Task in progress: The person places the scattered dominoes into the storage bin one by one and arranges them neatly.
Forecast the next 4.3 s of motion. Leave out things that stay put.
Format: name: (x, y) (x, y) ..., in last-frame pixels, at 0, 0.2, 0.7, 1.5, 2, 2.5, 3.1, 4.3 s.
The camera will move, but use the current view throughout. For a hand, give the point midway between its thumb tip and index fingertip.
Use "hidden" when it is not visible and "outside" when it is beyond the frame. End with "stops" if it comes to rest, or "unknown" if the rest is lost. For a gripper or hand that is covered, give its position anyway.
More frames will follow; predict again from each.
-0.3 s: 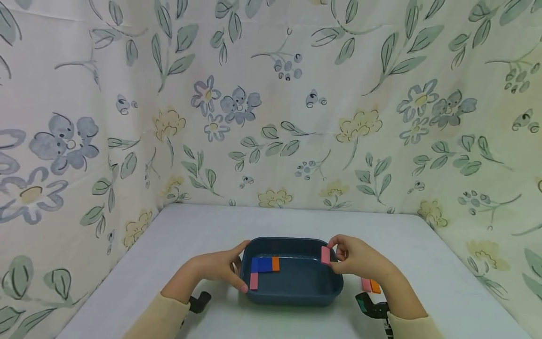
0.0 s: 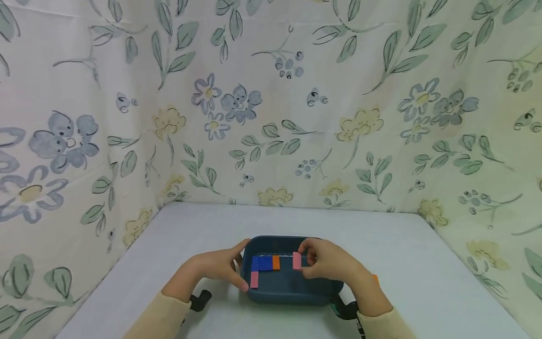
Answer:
pink domino: (297, 261) (283, 264) (266, 275) (261, 278) stops
pink domino: (365, 281) (365, 281) (365, 281) (365, 281) (365, 281) (365, 281) (365, 281) (361, 267)
right hand: (301, 266) (288, 270) (268, 279) (263, 282) (273, 274) (304, 268) (358, 275) (364, 273)

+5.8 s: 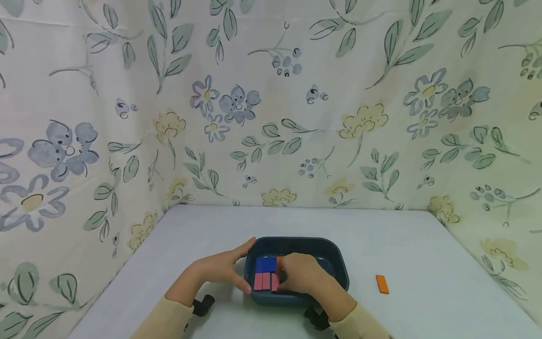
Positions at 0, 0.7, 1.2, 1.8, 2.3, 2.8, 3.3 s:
orange domino: (382, 283) (382, 283) (382, 283) (382, 283) (376, 277) (364, 264) (331, 266)
right hand: (277, 285) (274, 285) (303, 271) (378, 282) (378, 281) (367, 269) (333, 271)

